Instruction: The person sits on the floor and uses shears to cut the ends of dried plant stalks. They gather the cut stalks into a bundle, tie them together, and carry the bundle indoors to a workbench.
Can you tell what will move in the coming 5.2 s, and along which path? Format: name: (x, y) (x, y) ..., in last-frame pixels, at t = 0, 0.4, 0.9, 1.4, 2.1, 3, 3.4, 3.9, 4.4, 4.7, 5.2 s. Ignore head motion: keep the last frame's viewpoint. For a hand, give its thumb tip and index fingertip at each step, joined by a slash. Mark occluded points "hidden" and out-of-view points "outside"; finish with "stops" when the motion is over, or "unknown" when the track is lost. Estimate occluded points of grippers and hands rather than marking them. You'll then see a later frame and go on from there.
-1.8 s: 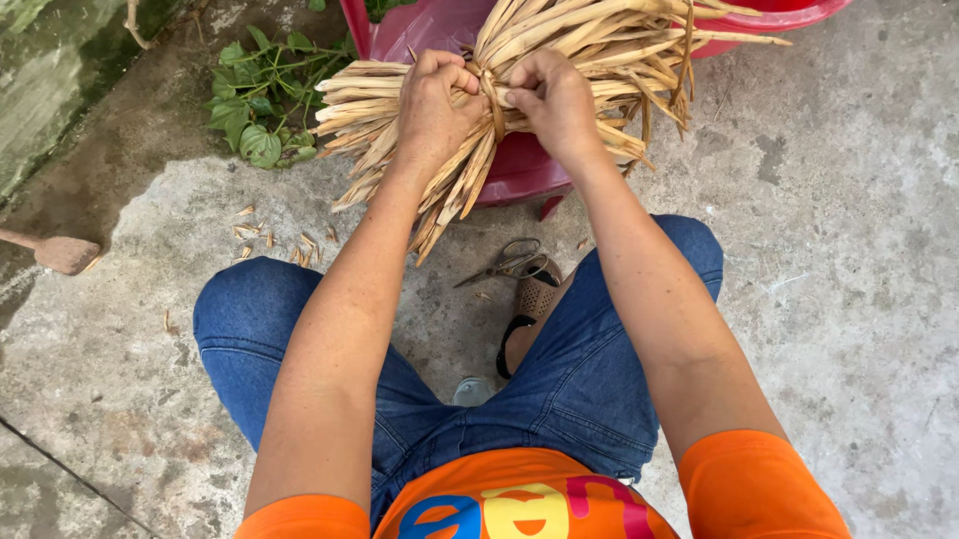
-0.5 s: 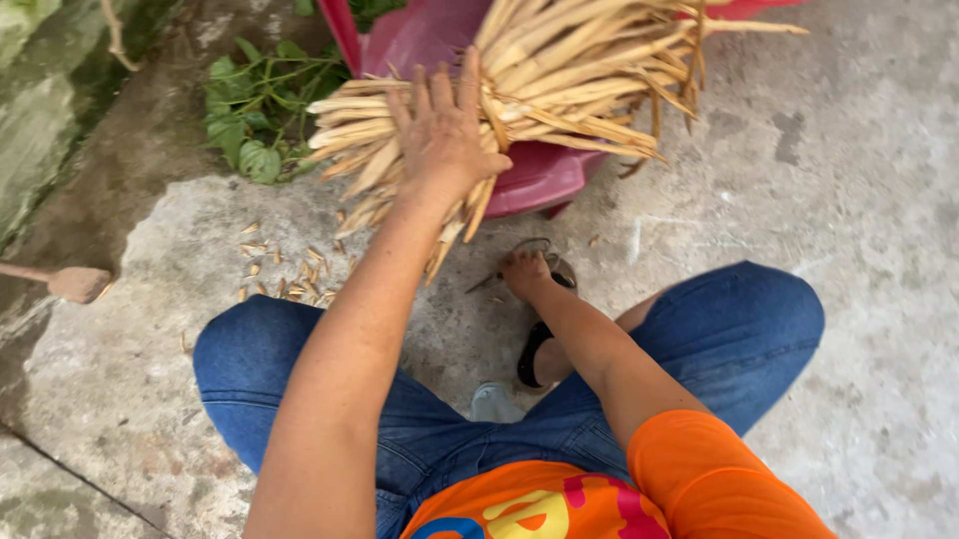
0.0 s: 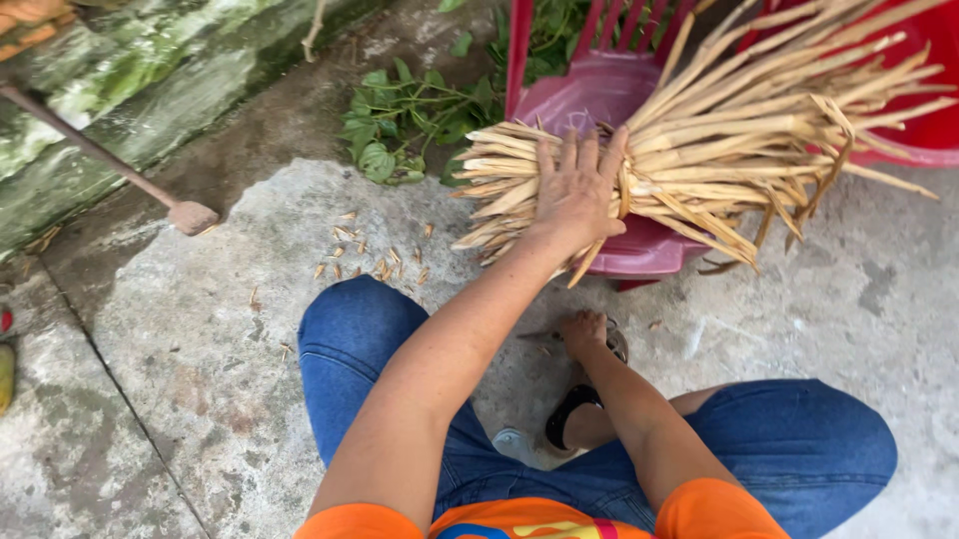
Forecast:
tied bundle of dried stalks: (644, 168) (653, 157) (663, 143) (715, 194) (588, 113) (452, 178) (504, 239) (591, 159) outside outside hidden
metal shears: (554, 335) (595, 305) (833, 285) (845, 230) (720, 141) (539, 188) (594, 205) (707, 238) outside outside hidden
left hand: (620, 232)/(619, 123) (621, 237)/(628, 107) (606, 180)/(668, 100) (716, 168)/(820, 146) (572, 243)/(553, 153) (457, 284)/(450, 245) (475, 329)/(464, 265) (531, 314)/(534, 259) unknown
right hand: (565, 332)/(564, 316) (620, 311)/(601, 297) (767, 251)/(793, 228) (744, 241)/(838, 193) (645, 187)/(673, 147) (508, 241)/(557, 176) (494, 332)/(535, 281) (626, 296)/(633, 253) outside outside unknown

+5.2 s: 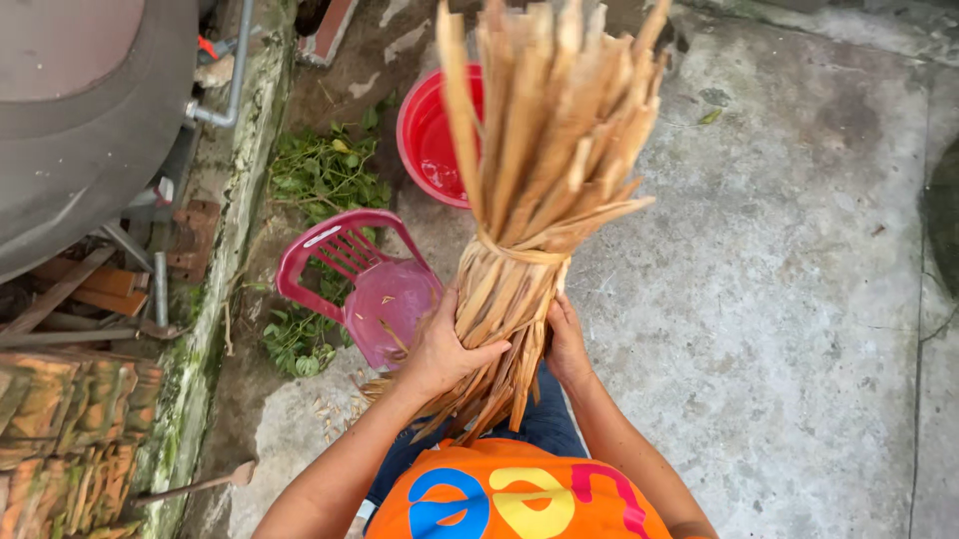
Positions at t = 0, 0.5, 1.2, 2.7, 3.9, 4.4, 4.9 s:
tied bundle of dried stalks: (517, 243) (730, 163) outside outside outside outside outside
left hand: (506, 343)/(466, 267) (652, 297)/(644, 178) (714, 112)/(695, 54) outside outside outside outside
right hand: (551, 299)/(536, 279) (675, 221)/(641, 196) (737, 67)/(710, 61) unknown

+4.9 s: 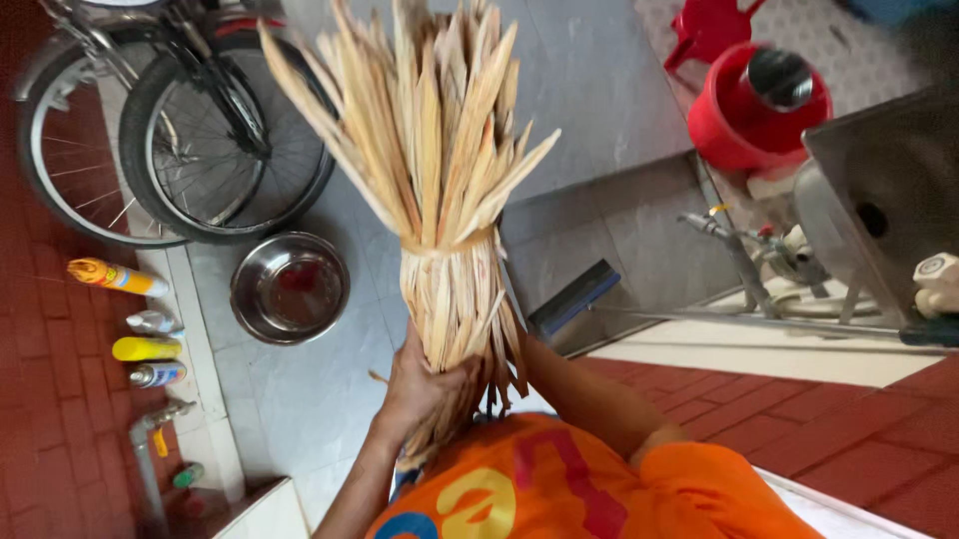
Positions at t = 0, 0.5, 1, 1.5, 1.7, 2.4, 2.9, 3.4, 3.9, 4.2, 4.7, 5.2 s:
tied bundle of dried stalks: (447, 240) (532, 153) outside outside outside outside outside outside outside outside outside outside
metal shears: hidden hidden (641, 93) hidden hidden hidden hidden outside outside hidden hidden hidden
left hand: (475, 358)/(445, 305) (486, 240)/(475, 183) (544, 62)/(537, 17) outside outside outside outside outside outside outside outside outside

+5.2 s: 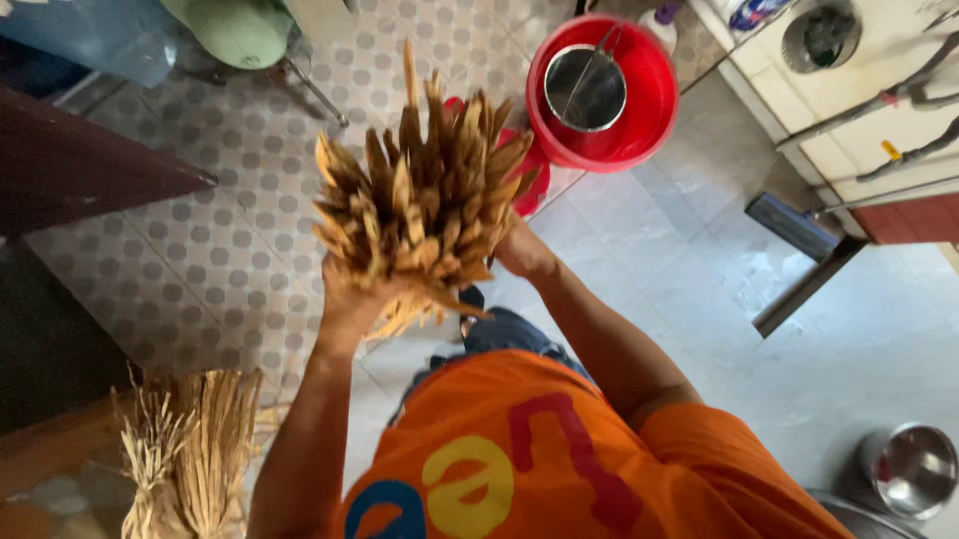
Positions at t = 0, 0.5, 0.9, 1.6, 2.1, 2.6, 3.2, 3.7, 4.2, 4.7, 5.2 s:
tied bundle of dried stalks: (420, 217) (374, 107) (383, 31) outside outside outside outside outside outside outside outside
metal shears: hidden (508, 148) (477, 137) (492, 31) (538, 13) outside outside outside outside outside (465, 70)
left hand: (415, 264)/(398, 227) (393, 105)/(348, 55) outside outside outside outside outside outside outside outside outside
right hand: (475, 208)/(455, 185) (489, 171)/(490, 144) (457, 149)/(467, 135) (453, 38)/(486, 11) outside outside outside outside outside outside (475, 34)/(481, 85)

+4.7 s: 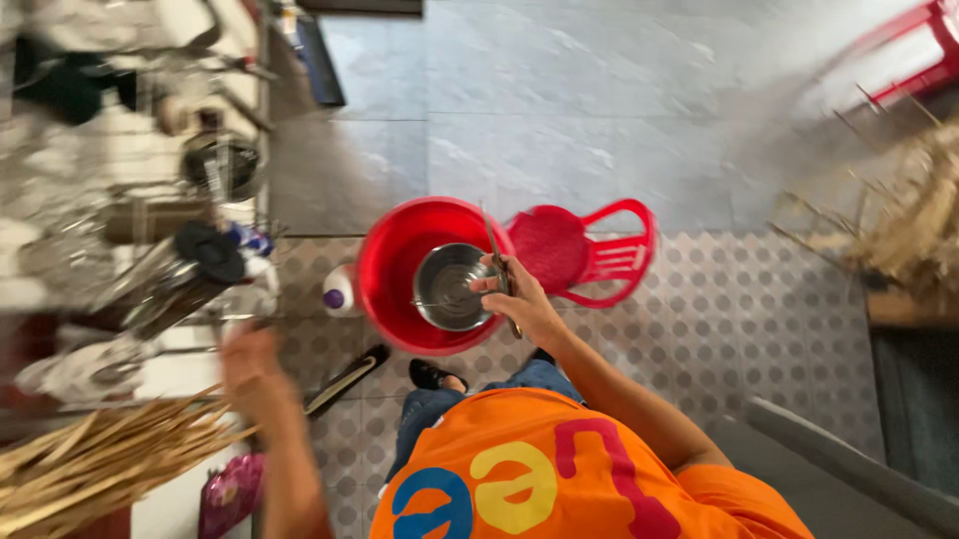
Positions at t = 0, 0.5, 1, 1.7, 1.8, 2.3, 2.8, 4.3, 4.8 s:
metal shears: (501, 273) (728, 307) (837, 364) outside outside outside outside outside outside
left hand: (255, 340)/(247, 335) outside outside outside outside outside outside outside outside
right hand: (489, 298)/(487, 259) (703, 328)/(713, 293) (809, 366)/(827, 343) (941, 246)/(955, 231) (943, 232)/(955, 217) outside outside outside outside

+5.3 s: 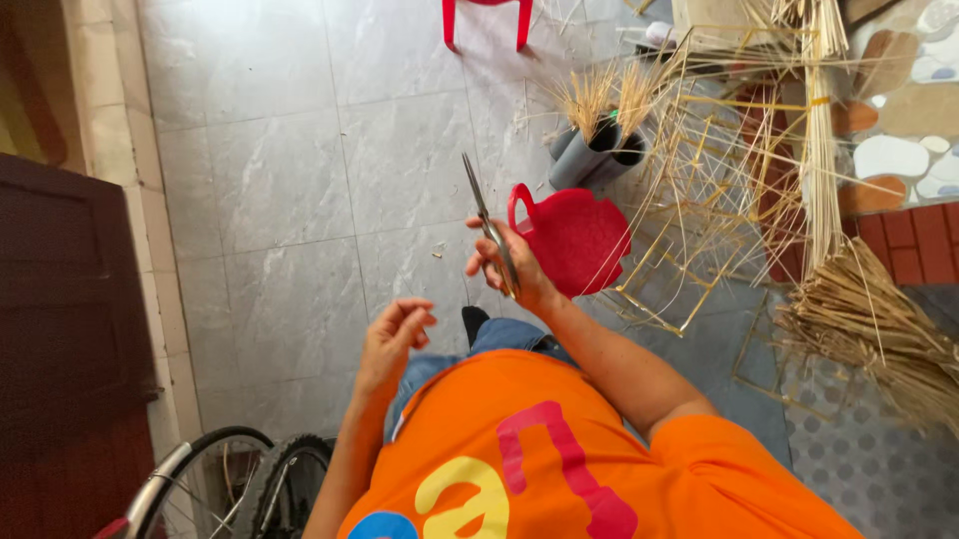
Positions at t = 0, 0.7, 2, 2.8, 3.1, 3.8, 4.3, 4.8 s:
metal shears: (490, 231) (451, 88) outside outside outside outside outside outside
small red plastic chair: (487, 9) (487, 9) (487, 9) outside outside outside outside outside
left hand: (421, 315)/(429, 309) (323, 95)/(334, 100) outside outside outside outside outside outside
right hand: (484, 240)/(472, 226) (434, 87)/(441, 79) outside outside outside outside outside outside

